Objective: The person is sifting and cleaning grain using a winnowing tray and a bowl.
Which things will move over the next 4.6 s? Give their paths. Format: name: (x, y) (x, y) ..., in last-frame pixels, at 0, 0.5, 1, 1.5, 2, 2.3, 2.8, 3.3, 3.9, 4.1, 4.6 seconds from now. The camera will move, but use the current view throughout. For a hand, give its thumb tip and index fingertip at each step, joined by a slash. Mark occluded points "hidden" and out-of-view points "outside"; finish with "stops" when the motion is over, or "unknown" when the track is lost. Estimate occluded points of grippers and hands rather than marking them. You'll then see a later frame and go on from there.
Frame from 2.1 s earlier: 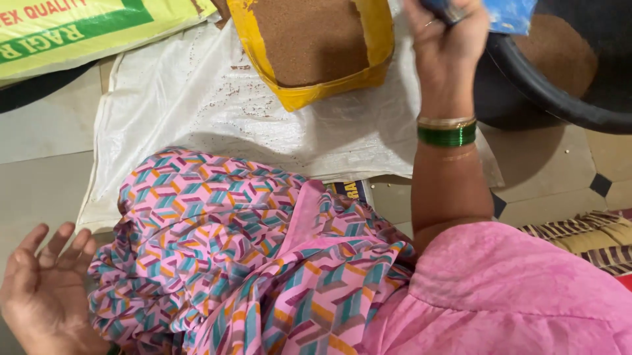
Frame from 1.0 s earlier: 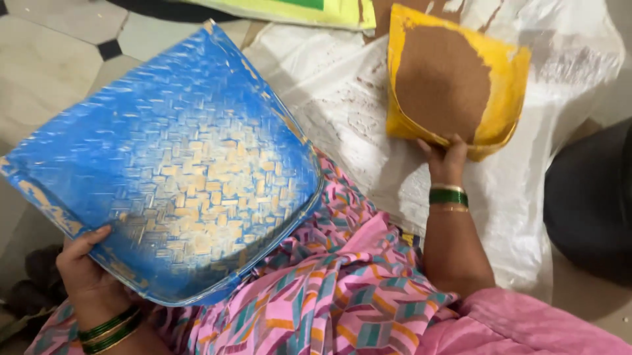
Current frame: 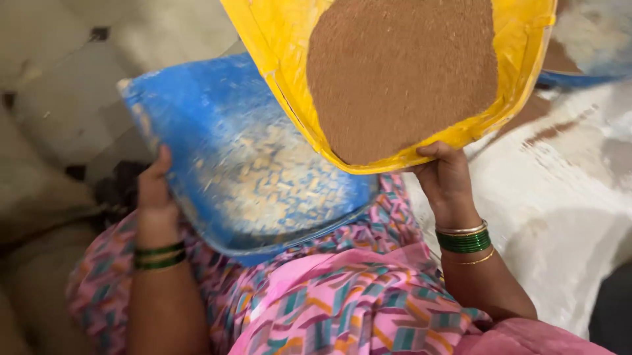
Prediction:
blue woven winnowing tray: (252, 163) (261, 197) (267, 159) (292, 151) (289, 144) (333, 138) (279, 131) (241, 110) (238, 75) (245, 95) (259, 90)
yellow winnowing tray: (395, 64) (313, 87) (383, 89) (460, 118) (519, 187) (481, 186) stops
left hand: (165, 147)/(182, 140) (168, 153)/(194, 143) (198, 155)/(204, 144) (187, 163)/(189, 145) (188, 160)/(206, 150) (257, 184)/(250, 161) (196, 174)/(194, 162) (161, 145)/(173, 147) (165, 133)/(175, 130) (177, 140)/(185, 137) (184, 132)/(194, 134)
right hand: (424, 147)/(424, 126) (381, 139)/(390, 115) (407, 116)/(401, 93) (513, 145)/(495, 126) (517, 176)/(523, 162) (431, 138)/(411, 138) (355, 124)/(355, 116) (303, 101)/(301, 96) (313, 90)/(314, 85) (318, 95)/(317, 88) (326, 91)/(327, 82)

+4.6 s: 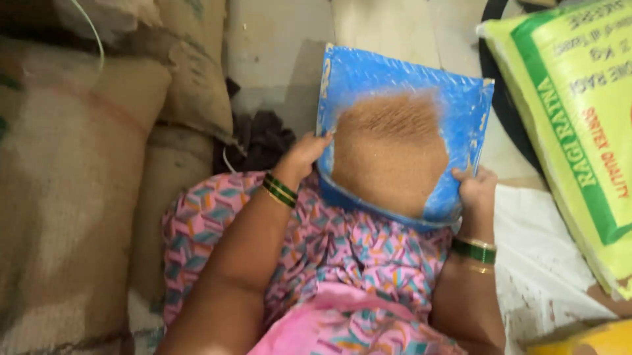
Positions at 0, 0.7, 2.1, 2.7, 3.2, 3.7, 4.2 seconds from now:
blue woven winnowing tray: (403, 138) (401, 131) (409, 118) (415, 120) (433, 102) (434, 114) (443, 106)
left hand: (329, 132)/(331, 137) (334, 141)/(336, 140) (322, 154)/(325, 146) (329, 145)/(332, 135) (334, 148)/(338, 139) (336, 157)/(334, 139) (344, 135)/(342, 118)
right hand: (454, 171)/(459, 165) (452, 175)/(452, 172) (464, 177)/(469, 166) (466, 174)/(470, 164) (483, 172)/(485, 162) (477, 181)/(478, 174) (497, 170)/(507, 152)

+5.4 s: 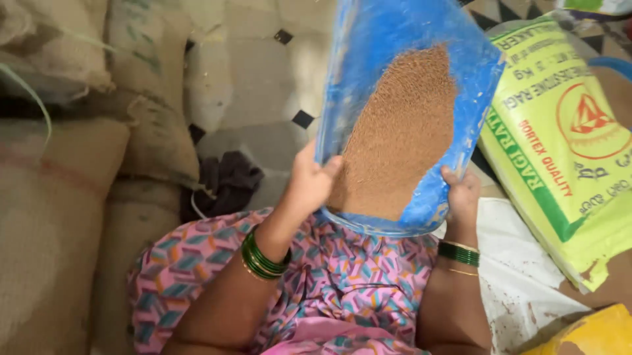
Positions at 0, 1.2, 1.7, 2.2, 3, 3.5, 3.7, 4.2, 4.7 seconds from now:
blue woven winnowing tray: (403, 116) (402, 112) (403, 106) (418, 114) (389, 116) (390, 120) (377, 148) (381, 139) (381, 129)
left hand: (339, 157)/(335, 132) (307, 161)/(309, 152) (344, 149)/(335, 122) (321, 156)/(316, 132) (314, 143)/(310, 137) (308, 163)/(311, 151) (317, 164)/(321, 155) (326, 153)/(328, 142) (315, 159)/(313, 149)
right hand: (444, 168)/(444, 165) (456, 176)/(460, 170) (445, 162)/(445, 158) (469, 176)/(473, 159) (447, 158)/(447, 153) (453, 174)/(454, 170) (435, 174)/(435, 170) (440, 168)/(440, 164) (443, 165)/(442, 158)

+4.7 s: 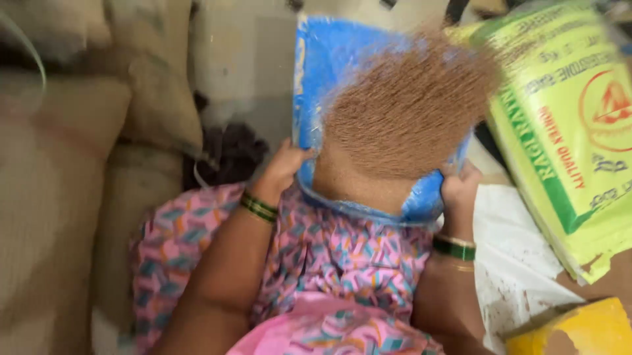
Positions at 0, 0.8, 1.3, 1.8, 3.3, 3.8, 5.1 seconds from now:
blue woven winnowing tray: (383, 123) (396, 111) (392, 130) (382, 140) (380, 186) (379, 192) (372, 182)
left hand: (313, 152)/(312, 141) (318, 135)/(314, 120) (325, 148)/(328, 137) (316, 156)/(319, 146) (305, 162)/(313, 156) (315, 167)/(317, 159) (320, 163)/(322, 150)
right hand: (445, 164)/(444, 157) (455, 158)/(454, 153) (447, 165)/(450, 161) (442, 168)/(442, 163) (459, 214)/(454, 209) (464, 214)/(470, 222) (366, 114)/(348, 102)

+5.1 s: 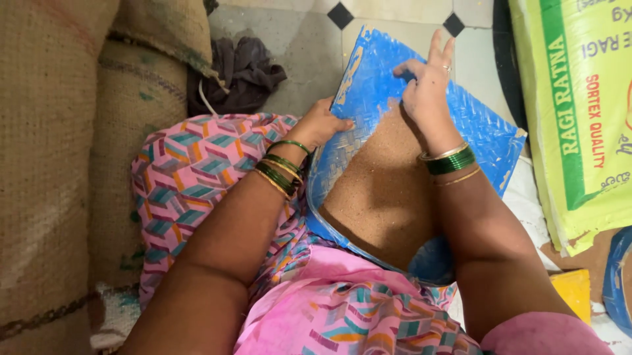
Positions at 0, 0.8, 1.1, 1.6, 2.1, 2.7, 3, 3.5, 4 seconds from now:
blue woven winnowing tray: (405, 158) (405, 155) (404, 156) (414, 158) (410, 160) (415, 150) stops
left hand: (353, 124)/(357, 109) (354, 125)/(354, 112) (351, 124)/(358, 107) (358, 113)/(362, 97) (356, 113)/(363, 97) (354, 112)/(360, 100) (353, 114)/(350, 109) (352, 113)/(354, 101) (353, 112)/(353, 79)
right hand: (418, 79)/(402, 58) (415, 54)/(405, 30) (402, 58)/(392, 29) (394, 145)/(387, 143) (422, 109)/(420, 111) (414, 148)/(385, 138) (495, 125)/(478, 116) (424, 150)/(394, 138) (468, 205)/(448, 196)

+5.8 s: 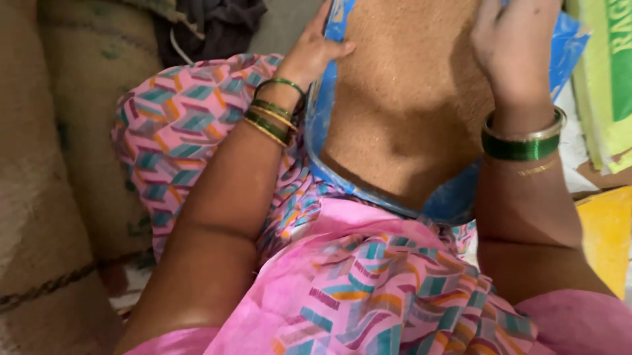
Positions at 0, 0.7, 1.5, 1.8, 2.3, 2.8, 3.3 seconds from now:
left hand: (351, 49)/outside (345, 51)/outside (348, 50)/outside (350, 50)/outside (352, 51)/outside (357, 39)/(354, 5) (357, 40)/(354, 1)
right hand: (464, 15)/(463, 8) (402, 184)/(380, 172) (463, 53)/(448, 47) (418, 67)/(412, 64) (417, 34)/(419, 36) (368, 111)/(361, 105) (348, 113)/(348, 104)

